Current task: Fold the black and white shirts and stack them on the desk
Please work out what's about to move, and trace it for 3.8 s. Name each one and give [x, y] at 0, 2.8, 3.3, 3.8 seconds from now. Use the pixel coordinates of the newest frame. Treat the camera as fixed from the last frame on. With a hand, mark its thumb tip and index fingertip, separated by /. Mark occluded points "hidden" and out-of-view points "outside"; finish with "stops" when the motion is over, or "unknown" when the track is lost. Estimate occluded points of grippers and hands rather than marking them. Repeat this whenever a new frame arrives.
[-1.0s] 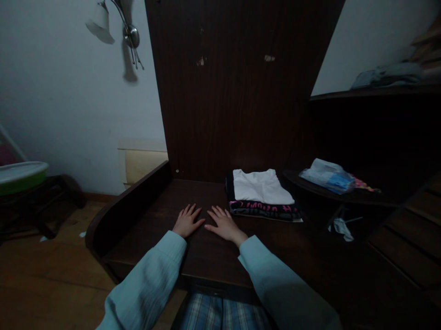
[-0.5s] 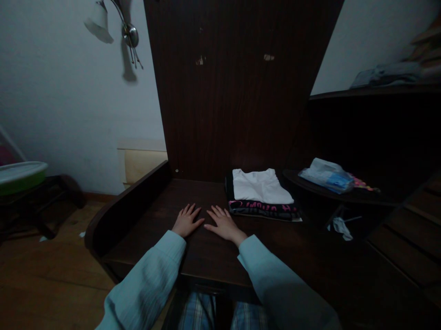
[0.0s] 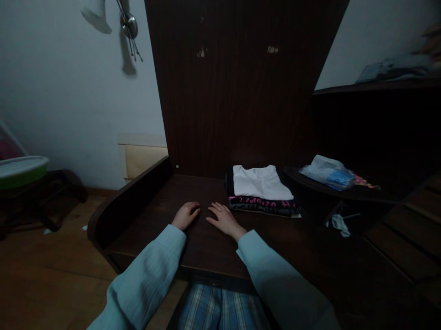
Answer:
left hand: [200, 210]/[201, 207] [201, 210]/[197, 219] stops

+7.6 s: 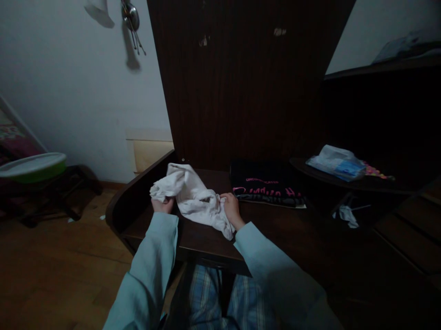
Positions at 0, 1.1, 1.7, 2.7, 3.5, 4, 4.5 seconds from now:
white shirt: [194, 199] [200, 208] [167, 193] [187, 170] stops
left hand: [157, 184]/[164, 183] [178, 177]/[180, 181] [160, 179]/[144, 171] [204, 183]/[205, 176] [204, 189]/[206, 187] [207, 188]/[207, 187] [207, 187]/[206, 183]
right hand: [226, 201]/[219, 199] [213, 205]/[209, 201] [194, 209]/[192, 193] [198, 214]/[192, 214] [199, 212]/[193, 212] [199, 212]/[193, 212] [232, 186]/[231, 176]

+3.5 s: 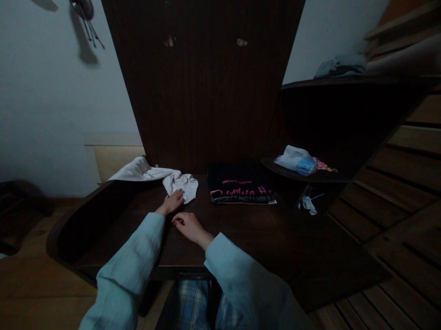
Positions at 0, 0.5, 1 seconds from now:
right hand: [176, 222]/[169, 223] [175, 222]/[169, 224] [208, 190]/[207, 180]

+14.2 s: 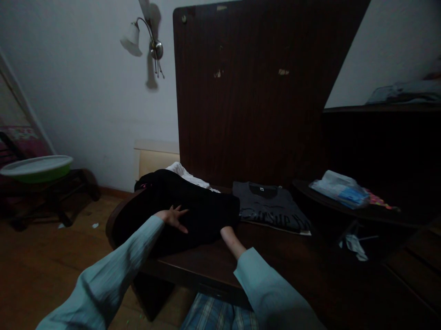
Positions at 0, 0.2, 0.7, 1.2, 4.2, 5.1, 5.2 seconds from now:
black shirt with pink lettering: [189, 207] [193, 203] [191, 190] [185, 187] stops
gray shirt with black lettering: [269, 205] [269, 205] [269, 205] [271, 205] [228, 220] stops
left hand: [185, 234]/[188, 213] [194, 222]/[191, 205] [195, 199]/[189, 193] [202, 201]/[202, 202] [170, 187]/[178, 184] [175, 187]/[179, 193] [172, 188]/[177, 195]

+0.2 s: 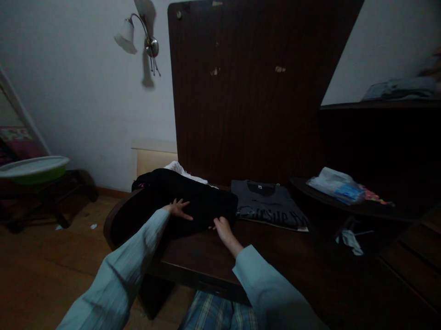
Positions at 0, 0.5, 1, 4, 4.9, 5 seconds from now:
black shirt with pink lettering: [189, 201] [187, 188] [182, 185] stops
gray shirt with black lettering: [267, 203] [267, 203] [268, 202] [225, 217] stops
left hand: [192, 220]/[189, 204] [193, 197]/[187, 191] [200, 199]/[200, 200] [168, 186]/[175, 183] [172, 186]/[177, 192] [170, 187]/[174, 194]
right hand: [211, 211]/[209, 217] [230, 205]/[234, 193] [251, 196]/[253, 196] [276, 205]/[280, 204] [268, 205]/[274, 203] [268, 206]/[272, 205]

